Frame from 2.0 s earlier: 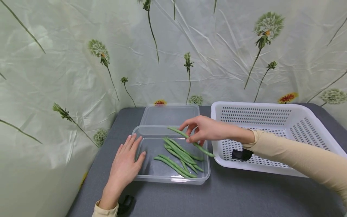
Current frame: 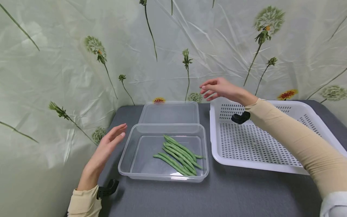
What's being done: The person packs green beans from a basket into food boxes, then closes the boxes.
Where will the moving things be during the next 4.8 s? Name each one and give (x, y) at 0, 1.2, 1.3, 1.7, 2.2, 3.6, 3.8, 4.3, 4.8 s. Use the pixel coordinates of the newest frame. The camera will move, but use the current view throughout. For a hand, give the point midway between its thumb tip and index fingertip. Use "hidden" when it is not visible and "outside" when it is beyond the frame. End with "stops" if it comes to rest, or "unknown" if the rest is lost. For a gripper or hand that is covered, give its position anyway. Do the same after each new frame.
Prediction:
clear plastic lid: (170, 114) (170, 114) (170, 114) (169, 112) (168, 110) (166, 95) (165, 93) (166, 94) (167, 98)
left hand: (123, 129) (132, 118) (133, 118) (135, 121) (133, 121) (130, 109) (127, 106) stops
right hand: (200, 88) (196, 97) (196, 97) (197, 96) (197, 93) (195, 79) (196, 77) (199, 81) (206, 92)

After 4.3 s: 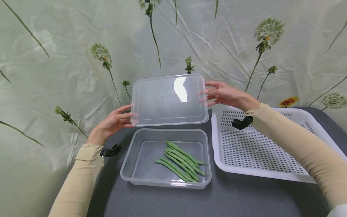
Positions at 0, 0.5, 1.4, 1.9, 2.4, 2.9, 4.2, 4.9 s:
clear plastic lid: (169, 100) (170, 104) (163, 108) (168, 128) (166, 142) (166, 153) stops
left hand: (131, 110) (129, 109) (119, 112) (129, 124) (129, 136) (128, 142) (154, 154) (154, 135)
right hand: (201, 87) (208, 98) (208, 108) (205, 132) (199, 159) (193, 176) (175, 170) (169, 167)

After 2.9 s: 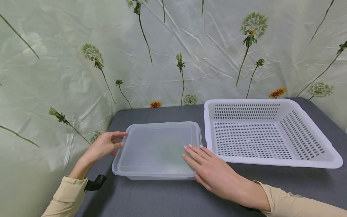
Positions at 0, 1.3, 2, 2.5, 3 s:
left hand: (123, 140) (149, 150) (148, 131) (156, 130) (193, 131)
right hand: (186, 167) (169, 163) (163, 161) (162, 164) (164, 166)

